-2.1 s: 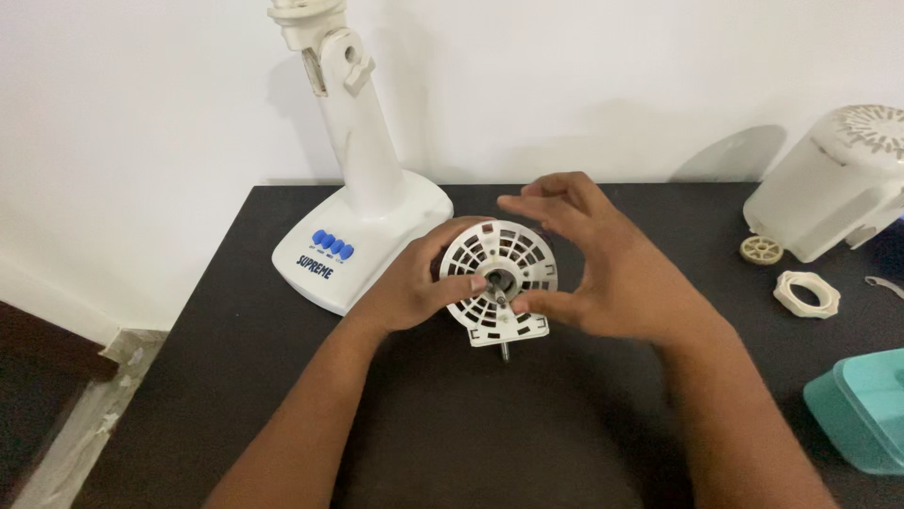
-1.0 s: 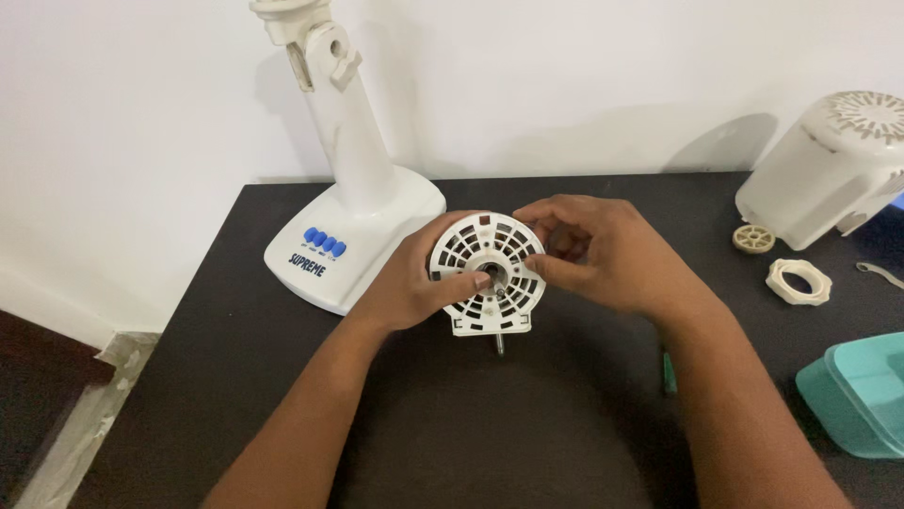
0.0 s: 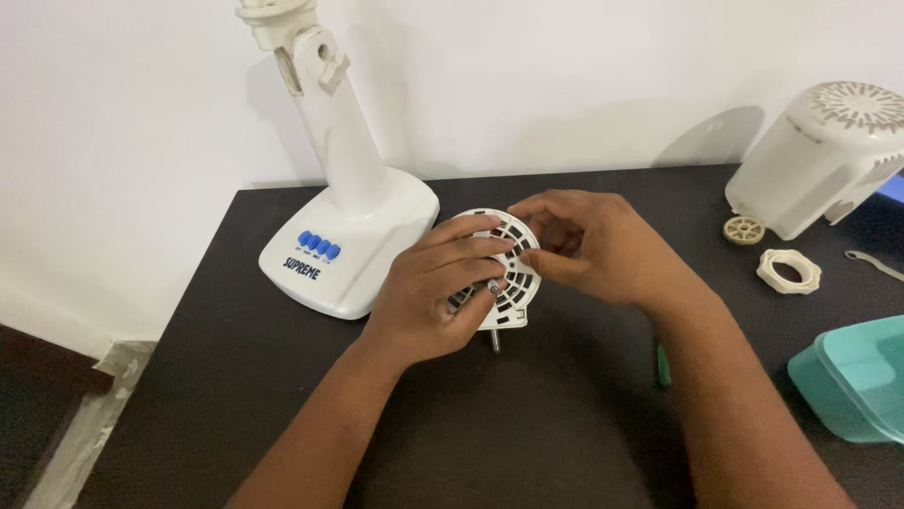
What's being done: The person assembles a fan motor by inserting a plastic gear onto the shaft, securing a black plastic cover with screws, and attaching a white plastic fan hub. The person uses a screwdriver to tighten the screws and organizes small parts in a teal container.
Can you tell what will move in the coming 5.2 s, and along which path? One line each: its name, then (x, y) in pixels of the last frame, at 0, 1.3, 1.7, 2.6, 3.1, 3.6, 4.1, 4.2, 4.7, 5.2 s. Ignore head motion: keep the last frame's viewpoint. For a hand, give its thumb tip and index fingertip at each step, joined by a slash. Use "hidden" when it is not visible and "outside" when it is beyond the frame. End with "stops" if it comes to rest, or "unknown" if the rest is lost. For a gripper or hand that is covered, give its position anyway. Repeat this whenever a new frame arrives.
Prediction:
teal plastic container: (855, 379) (855, 379) (855, 379) (855, 379) (786, 377) (827, 418) stops
left hand: (502, 289)/(503, 276) (495, 279)/(500, 285) (499, 281)/(501, 282) (503, 269)/(495, 275) (502, 266)/(495, 272) (506, 265)/(496, 272) (504, 268)/(498, 272) (501, 266)/(498, 270) (502, 269)/(503, 270) (503, 286)/(500, 261)
right hand: (526, 260)/(514, 221) (527, 261)/(516, 218) (530, 262)/(517, 218) (871, 400)/(897, 397) (836, 402)/(854, 409) (808, 413)/(786, 382) (864, 402)/(818, 376) (863, 417)/(830, 400) (847, 402)/(827, 399) (558, 260)/(566, 248)

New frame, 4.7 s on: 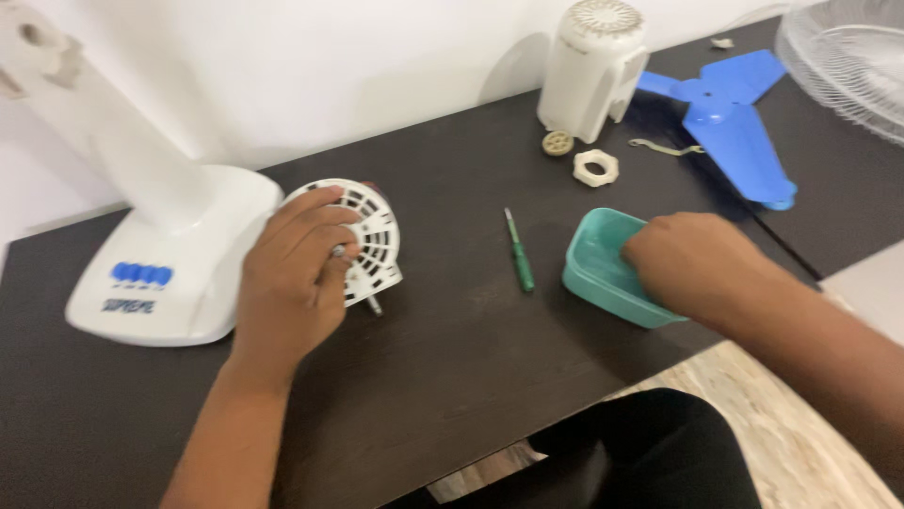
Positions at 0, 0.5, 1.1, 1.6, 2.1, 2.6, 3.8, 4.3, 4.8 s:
green-handled screwdriver: (518, 252) (518, 252) (518, 252) (518, 252) (518, 252) (518, 252) (518, 252) (483, 232) (450, 214)
left hand: (351, 242)/(351, 243) (358, 258)/(345, 234) (358, 264)/(343, 225) (356, 269)/(342, 229) (358, 269)/(344, 229) (358, 268)/(345, 230) (359, 269)/(345, 229) (361, 266)/(352, 238) (357, 262)/(351, 232)
right hand: (653, 268)/(642, 271) (399, 217)/(404, 204) (376, 242)/(369, 226) (374, 243)/(365, 229) (368, 248)/(363, 229) (370, 245)/(368, 229) (364, 244)/(365, 230) (451, 188)/(468, 189) (463, 233)/(466, 211)

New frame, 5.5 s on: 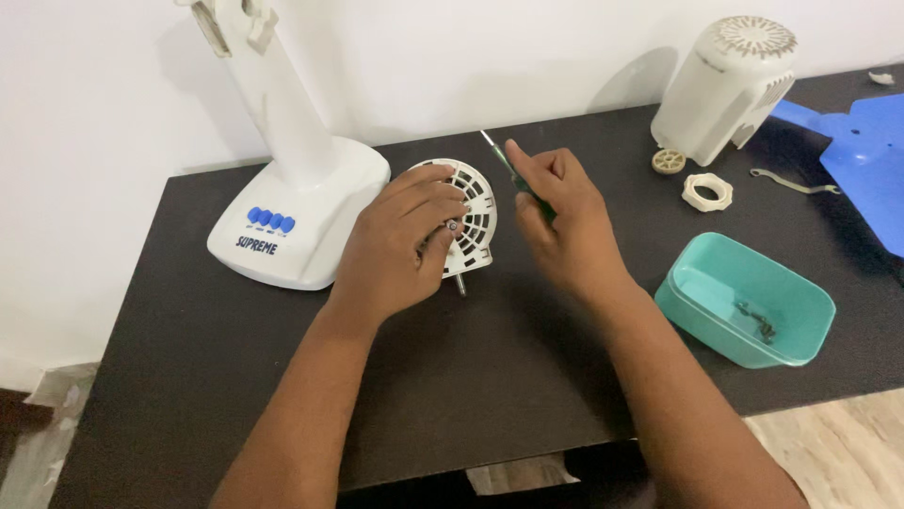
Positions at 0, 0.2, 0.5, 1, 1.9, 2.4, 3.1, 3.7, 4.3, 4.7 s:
green-handled screwdriver: (518, 178) (531, 170) (528, 206) (516, 202) (510, 210) (505, 212) (491, 209) (477, 207) (489, 210) (488, 206)
right hand: (524, 195)/(511, 140) (532, 176)/(535, 159) (511, 193)/(531, 190) (505, 200)/(510, 189) (494, 215)/(499, 198) (487, 220)/(492, 199) (474, 223)/(461, 181) (486, 216)/(484, 183) (483, 219)/(486, 176) (500, 210)/(503, 152)

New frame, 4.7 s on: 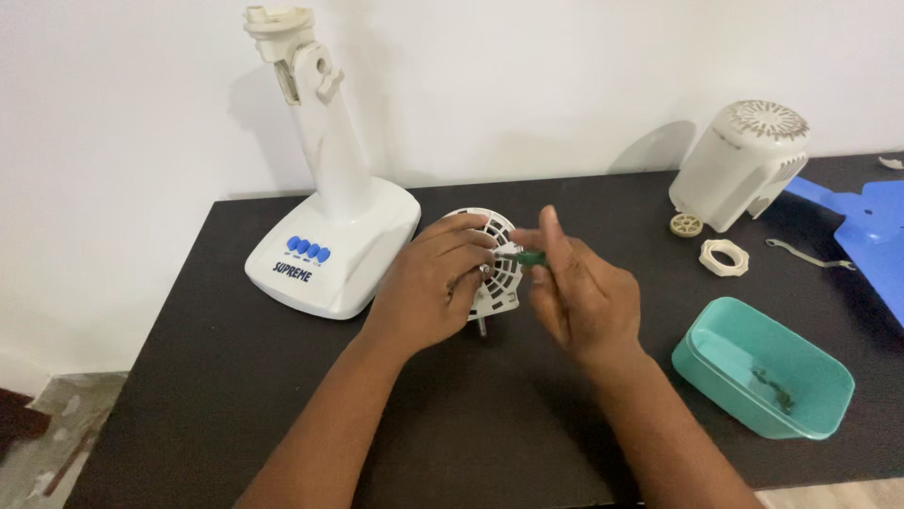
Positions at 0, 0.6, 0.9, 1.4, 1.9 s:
left hand: (479, 272)/(488, 261) (476, 269)/(489, 263) (480, 269)/(493, 260) (479, 272)/(490, 265) (489, 261)/(506, 251)
right hand: (529, 260)/(540, 210) (510, 263)/(521, 238) (535, 262)/(540, 224) (526, 266)/(528, 238) (522, 258)/(538, 240)

